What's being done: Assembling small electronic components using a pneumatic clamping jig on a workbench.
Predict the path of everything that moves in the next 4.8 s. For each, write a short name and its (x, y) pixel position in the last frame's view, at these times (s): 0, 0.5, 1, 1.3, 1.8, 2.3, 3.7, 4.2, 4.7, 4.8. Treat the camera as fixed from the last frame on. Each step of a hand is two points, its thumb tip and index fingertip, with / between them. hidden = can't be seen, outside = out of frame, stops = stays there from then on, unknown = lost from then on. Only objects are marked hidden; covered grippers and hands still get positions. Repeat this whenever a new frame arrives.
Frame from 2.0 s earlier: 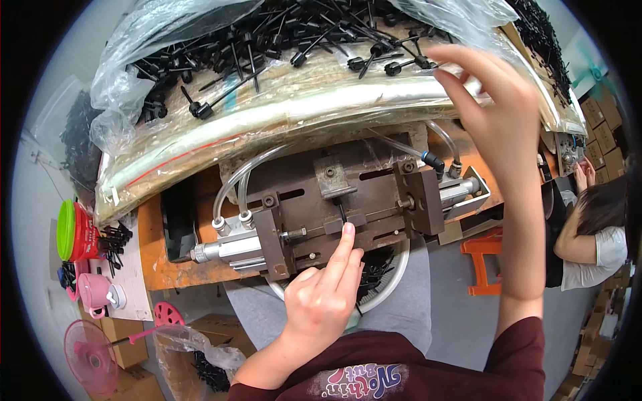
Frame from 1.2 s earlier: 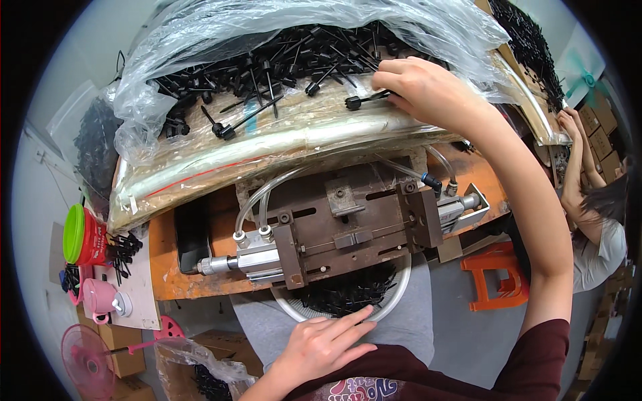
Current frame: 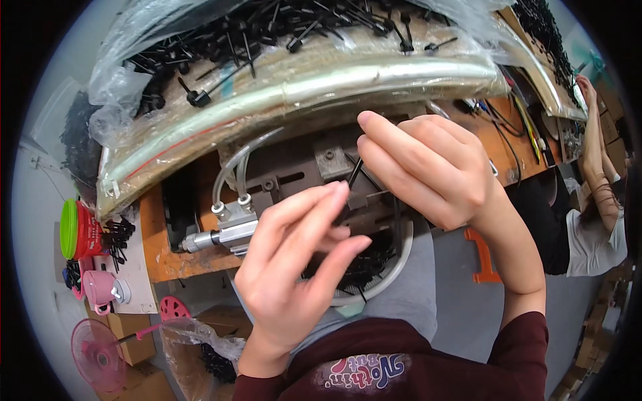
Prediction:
black plastic stem with cap: (353, 176) (333, 222) (344, 201) (344, 198) (345, 201) hidden hidden hidden hidden hidden
black plastic stem with cap: (396, 219) (378, 197) (396, 203) (391, 243) (403, 254) (356, 224) hidden hidden hidden hidden
black plastic stem with cap: hidden hidden hidden (415, 281) (445, 281) (428, 259) (388, 262) (373, 253) (384, 285) (381, 287)
left hand: (344, 238)/(342, 195) (344, 275)/(338, 255) (357, 259)/(354, 243) (356, 256)/(354, 239) (369, 265)/(364, 243) (367, 279)/(362, 256) (358, 304)/(357, 291) (376, 297)/(385, 280) (364, 327)/(377, 313) (374, 335)/(374, 315)
right hand: (387, 165)/(377, 141) (381, 246)/(383, 216) (391, 236)/(392, 216) (394, 284)/(394, 267) (402, 296)/(410, 275) (395, 273)/(390, 241) (398, 236)/(382, 234) (378, 249)/(373, 218) (391, 242)/(372, 244) (386, 248)/(369, 248)

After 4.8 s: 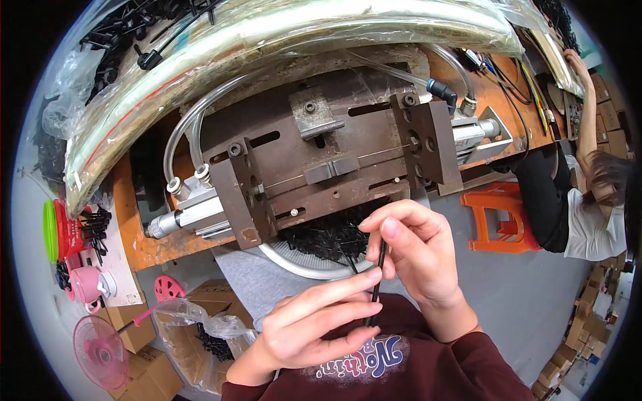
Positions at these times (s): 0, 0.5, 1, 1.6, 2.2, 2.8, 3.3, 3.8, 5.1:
black plastic stem with cap: (379, 271) (379, 271) (382, 270) (379, 274) (376, 274) (335, 188) (330, 158) (332, 161) hidden
left hand: (371, 323)/(371, 304) (366, 331)/(361, 312) (366, 325)/(361, 308) (361, 327)/(357, 312) (363, 324)/(356, 308) (351, 260)/(344, 241) (346, 232)/(344, 215) (351, 233)/(347, 218) (357, 292)/(363, 265)
right hand: (385, 223)/(364, 222) (396, 223)/(382, 234) (398, 221)/(381, 233) (392, 232)/(378, 233) (384, 246)/(372, 248) (382, 236)/(379, 222) (390, 248)/(387, 239) outside outside

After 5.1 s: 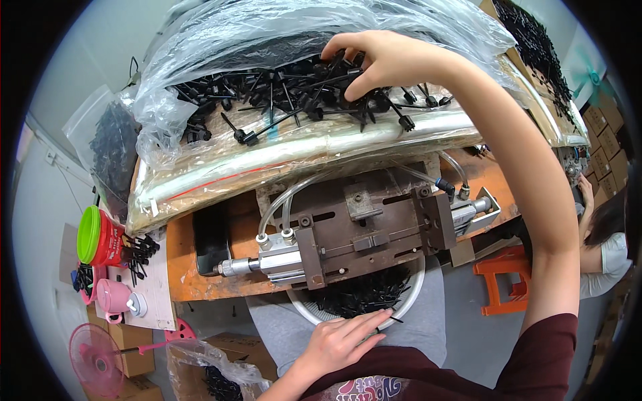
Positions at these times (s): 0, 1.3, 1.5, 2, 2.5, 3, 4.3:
left hand: (379, 336)/(385, 313) (332, 335)/(337, 325) (338, 336)/(344, 327) (343, 337)/(338, 328) (345, 329)/(335, 324) (346, 334)/(338, 324) (343, 329)/(339, 323)
right hand: (354, 91)/(332, 54) (383, 306)/(384, 293) (386, 309)/(387, 306) (356, 327)/(354, 314) (353, 324)/(347, 312) (354, 321)/(350, 312) (360, 321)/(358, 312)

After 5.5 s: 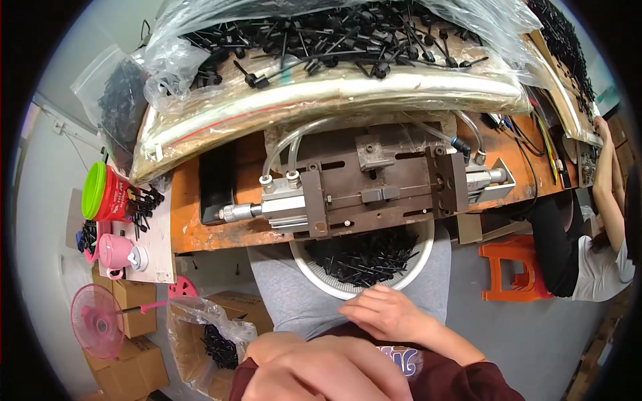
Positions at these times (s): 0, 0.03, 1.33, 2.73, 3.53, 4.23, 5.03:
black plastic stem with cap: hidden hidden hidden (401, 262) (377, 187) hidden hidden
black plastic stem with cap: hidden hidden hidden (480, 209) (471, 236) (368, 274) (377, 187)
black plastic stem with cap: hidden hidden hidden (437, 214) (442, 227) (426, 226) (435, 231)
black plastic stem with cap: hidden hidden hidden (504, 201) (505, 234) (437, 293) (478, 267)
right hand: (356, 321)/(343, 310) (357, 321)/(345, 309) (348, 45)/(332, 29) (452, 212)/(444, 204) (453, 239)/(464, 227) (418, 268)/(421, 248) (435, 253)/(447, 241)

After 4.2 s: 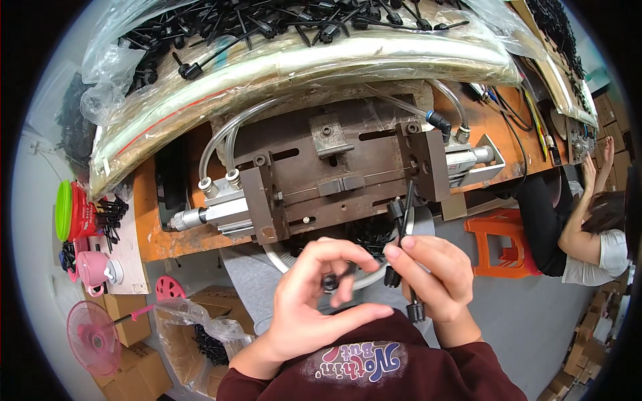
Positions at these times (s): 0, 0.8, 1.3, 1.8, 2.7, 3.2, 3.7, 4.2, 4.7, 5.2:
black plastic stem with cap: (331, 282) (340, 176) (341, 178) hidden hidden hidden hidden hidden hidden hidden
black plastic stem with cap: hidden (369, 265) (359, 264) (315, 337) (372, 261) (333, 305) (317, 269) (360, 273) (375, 282) (377, 277)
black plastic stem with cap: (398, 221) (410, 226) (414, 259) (379, 322) (341, 175) (357, 254) hidden hidden hidden hidden
black plastic stem with cap: (413, 299) (462, 268) (470, 238) (479, 229) (438, 236) (379, 210) (341, 175) (346, 204) hidden hidden
left hand: (376, 296)/(363, 251) (352, 241)/(351, 221) (360, 250)/(358, 223) (376, 328)/(380, 304) (349, 242)/(349, 223) (363, 289)/(346, 266) (341, 304)/(339, 242) (353, 326)/(353, 307) (360, 333)/(361, 318) (363, 328)/(364, 313)
right hand: (392, 268)/(392, 249) (412, 250)/(425, 238) (451, 252)/(442, 241) (471, 231)/(457, 217) (406, 282)/(432, 247) (383, 259)/(386, 245) (355, 237)/(353, 225) (377, 229)/(354, 231) (403, 219)/(386, 230) (392, 231)/(376, 242)

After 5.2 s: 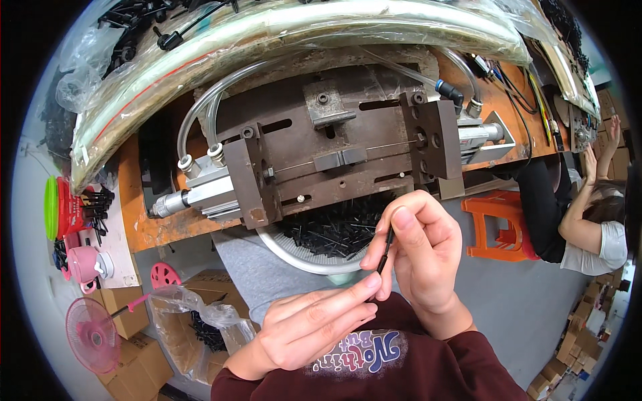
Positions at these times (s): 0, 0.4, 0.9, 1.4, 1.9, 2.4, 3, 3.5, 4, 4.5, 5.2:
black plastic stem with cap: (382, 263) (383, 261) (383, 261) (379, 261) (377, 259) (367, 239) (340, 147) (340, 144) hidden hidden hidden
right hand: (400, 212)/(381, 224) (406, 209)/(387, 220) (398, 216)/(381, 223) (392, 232)/(381, 232) (387, 229)/(378, 230) (371, 241)/(359, 237) (378, 247)/(369, 237) (431, 108)/(418, 84) outside outside outside

